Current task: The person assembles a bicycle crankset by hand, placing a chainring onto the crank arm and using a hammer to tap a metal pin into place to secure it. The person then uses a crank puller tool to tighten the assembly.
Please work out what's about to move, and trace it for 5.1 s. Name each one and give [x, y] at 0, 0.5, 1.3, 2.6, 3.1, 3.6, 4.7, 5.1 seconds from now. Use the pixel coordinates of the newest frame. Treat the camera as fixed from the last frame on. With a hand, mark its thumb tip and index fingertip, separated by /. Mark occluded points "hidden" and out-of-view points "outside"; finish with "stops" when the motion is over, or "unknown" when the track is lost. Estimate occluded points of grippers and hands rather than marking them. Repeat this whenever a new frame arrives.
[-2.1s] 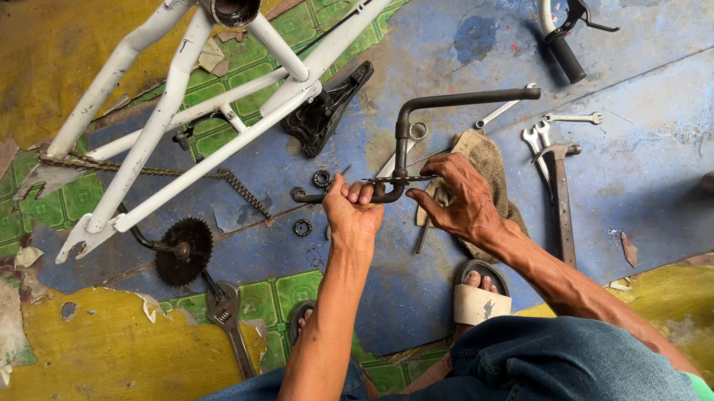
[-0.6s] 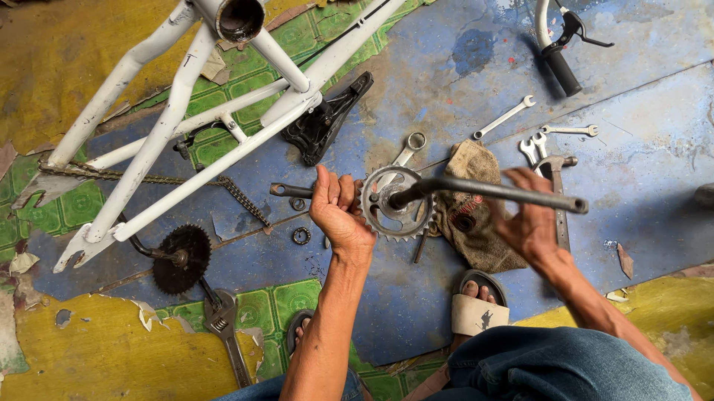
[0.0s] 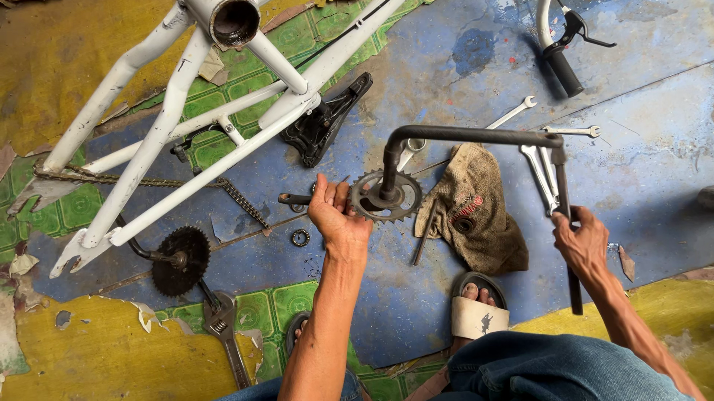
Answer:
black one-piece crank with chainring: [388, 184] [390, 185] [392, 180] [396, 185] [394, 196] [405, 221] [417, 218] [421, 214]
claw hammer: [566, 217] [488, 229] [472, 227] [484, 239] [550, 209] [555, 210] [513, 236] [512, 240]
left hand: [317, 175]/[326, 205] [312, 169]/[321, 202] [321, 171]/[328, 200] [332, 183]/[337, 206] [332, 171]/[336, 202] [381, 181]/[371, 210] [418, 187]/[408, 203] [418, 186]/[408, 205]
right hand: [558, 214]/[560, 213] [489, 228]/[470, 233] [471, 224]/[461, 238] [479, 227]/[472, 245] [541, 220]/[538, 222] [545, 214]/[558, 214] [501, 226]/[507, 249] [508, 233]/[514, 256]

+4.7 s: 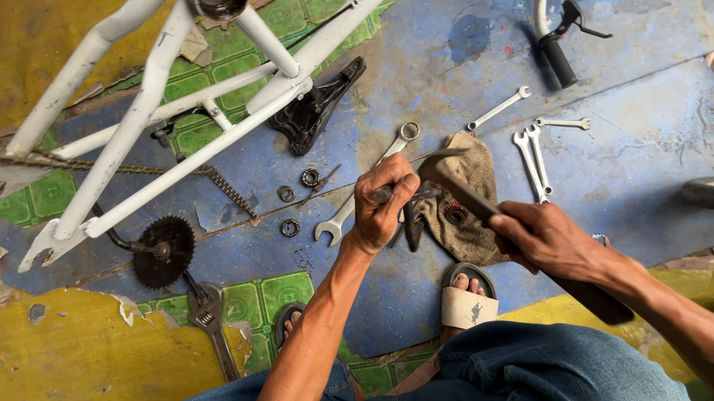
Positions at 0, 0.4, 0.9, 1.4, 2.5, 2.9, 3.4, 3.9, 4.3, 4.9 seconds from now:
black one-piece crank with chainring: [413, 209] [416, 205] [410, 207] [419, 206] [407, 191] [409, 192] [408, 191] [418, 193] [421, 194] [409, 201]
claw hammer: [508, 228] [506, 232] [565, 206] [551, 205] stops
left hand: [414, 178]/[403, 194] [414, 177]/[403, 195] [425, 172]/[403, 190] [439, 174]/[435, 169] [396, 191]/[396, 177] [400, 189]/[398, 179] [403, 185]/[402, 183] [410, 182]/[408, 181] [414, 184]/[418, 180] [410, 173]/[410, 185]
right hand: [495, 217]/[500, 240] [501, 224]/[505, 247] [553, 202]/[569, 200] [392, 230]/[415, 161] [394, 229]/[411, 160] [396, 232]/[416, 161] [399, 234]/[412, 162] [403, 231]/[415, 169] [407, 233]/[414, 163] [393, 239]/[398, 165]

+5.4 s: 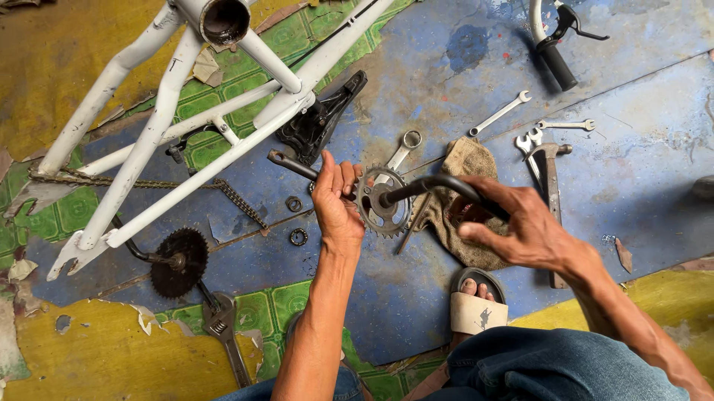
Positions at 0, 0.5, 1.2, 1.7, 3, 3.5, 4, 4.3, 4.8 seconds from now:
black one-piece crank with chainring: [393, 197] [387, 184] [395, 198] [383, 197] [387, 180] [389, 184] [401, 195] [404, 197] [406, 201]
claw hammer: [552, 204] [552, 204] [517, 186] [481, 208] [486, 225] [488, 221] [480, 228] [480, 229] [486, 229]
left hand: [319, 155]/[331, 190] [312, 156]/[323, 195] [320, 148]/[333, 193] [306, 148]/[322, 193] [312, 150]/[324, 191] [314, 151]/[325, 191] [328, 146]/[334, 190] [336, 150]/[342, 190] [340, 150]/[344, 191]
right hand: [457, 228]/[449, 173] [539, 207]/[569, 204] [541, 221]/[514, 216] [511, 244]/[508, 254] [515, 250]/[508, 262] [515, 246]/[508, 261] [501, 247]/[489, 257] [500, 246]/[495, 261] [505, 245]/[499, 258]

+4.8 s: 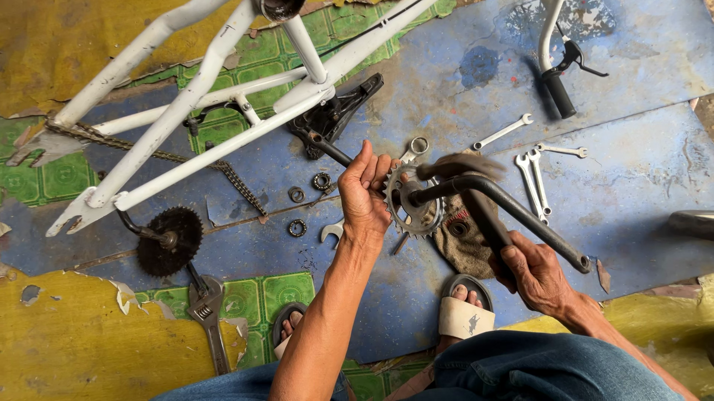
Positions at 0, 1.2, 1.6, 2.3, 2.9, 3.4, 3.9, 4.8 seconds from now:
black one-piece crank with chainring: [419, 197] [419, 213] [422, 215] [417, 213] [417, 208] [407, 196] [396, 216] [382, 225]
claw hammer: [491, 232] [503, 235] [507, 232] [506, 233] [541, 204] [553, 228] [553, 235] [553, 235]
left hand: [362, 142]/[360, 181] [374, 149]/[367, 188] [381, 148]/[370, 188] [376, 149]/[366, 186] [378, 143]/[366, 180] [376, 147]/[368, 176] [362, 168]/[357, 188] [356, 182]/[368, 201]
right hand: [506, 250]/[497, 262] [516, 257]/[508, 265] [523, 257]/[511, 256] [519, 248]/[511, 254] [542, 221]/[539, 222] [548, 230]/[567, 224] [459, 213]/[451, 218] [420, 241]/[430, 216]

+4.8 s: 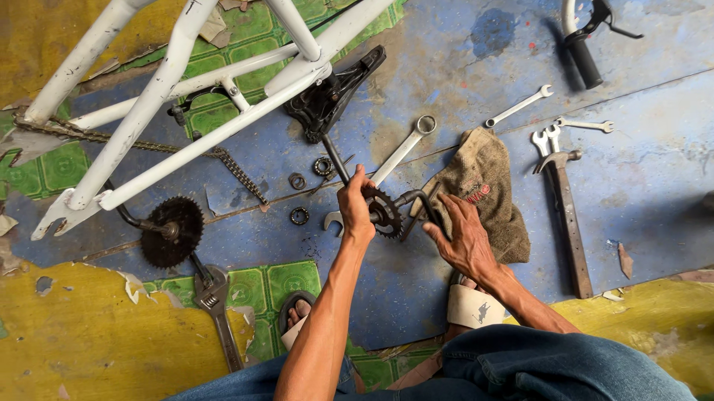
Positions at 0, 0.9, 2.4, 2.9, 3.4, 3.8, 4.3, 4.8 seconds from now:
black one-piece crank with chainring: [385, 212] [399, 212] [453, 184] [447, 187] [437, 172] [479, 174] [481, 164] [489, 167]
claw hammer: [569, 219] [569, 219] [569, 219] [569, 219] [569, 219] [569, 219] [558, 191] [579, 203]
left hand: [357, 167]/[370, 187] [387, 163]/[390, 190] [215, 173]/[192, 116] [256, 179]/[240, 119] [381, 157]/[374, 133] [460, 184]/[451, 183] [470, 178]/[465, 183] [480, 187]/[471, 190]
right hand: [425, 228]/[436, 201] [411, 232]/[421, 233] [471, 205]/[466, 205] [442, 207]/[433, 206] [436, 198]/[426, 188] [455, 199]/[458, 187] [549, 210]/[570, 201] [566, 212]/[571, 208]

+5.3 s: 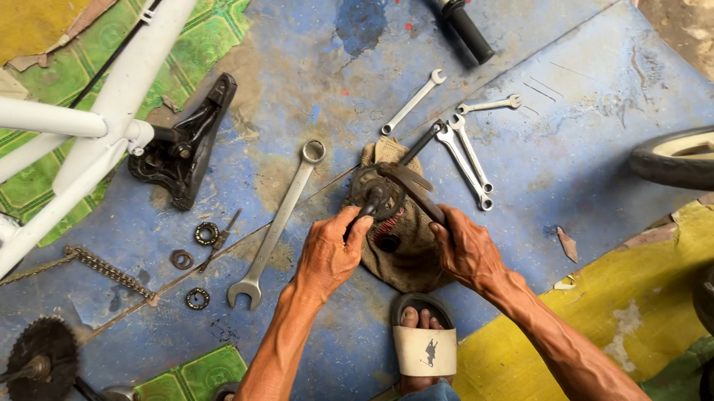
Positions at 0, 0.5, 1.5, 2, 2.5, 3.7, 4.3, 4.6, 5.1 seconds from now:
black one-piece crank with chainring: [377, 194] [375, 193] [373, 189] [377, 192] [378, 191] [360, 219] [341, 256] [319, 291] [296, 293]
claw hammer: [433, 212] [433, 205] [438, 227] [492, 215] [440, 256] hidden outside stops
left hand: [369, 219]/[365, 217] [371, 219]/[365, 219] [363, 202]/[358, 207] [348, 199]/[357, 208] [355, 200]/[369, 209] [258, 253]/[290, 258] [287, 272]/[297, 251] [302, 288]/[322, 290] [278, 277]/[299, 273]
right hand: [435, 228]/[438, 210] [433, 222]/[434, 209] [441, 242]/[449, 239] [488, 225]/[494, 222] [448, 273]/[447, 248] [451, 202]/[453, 161] [353, 180]/[337, 196] [299, 268]/[293, 263] outside/[292, 233]

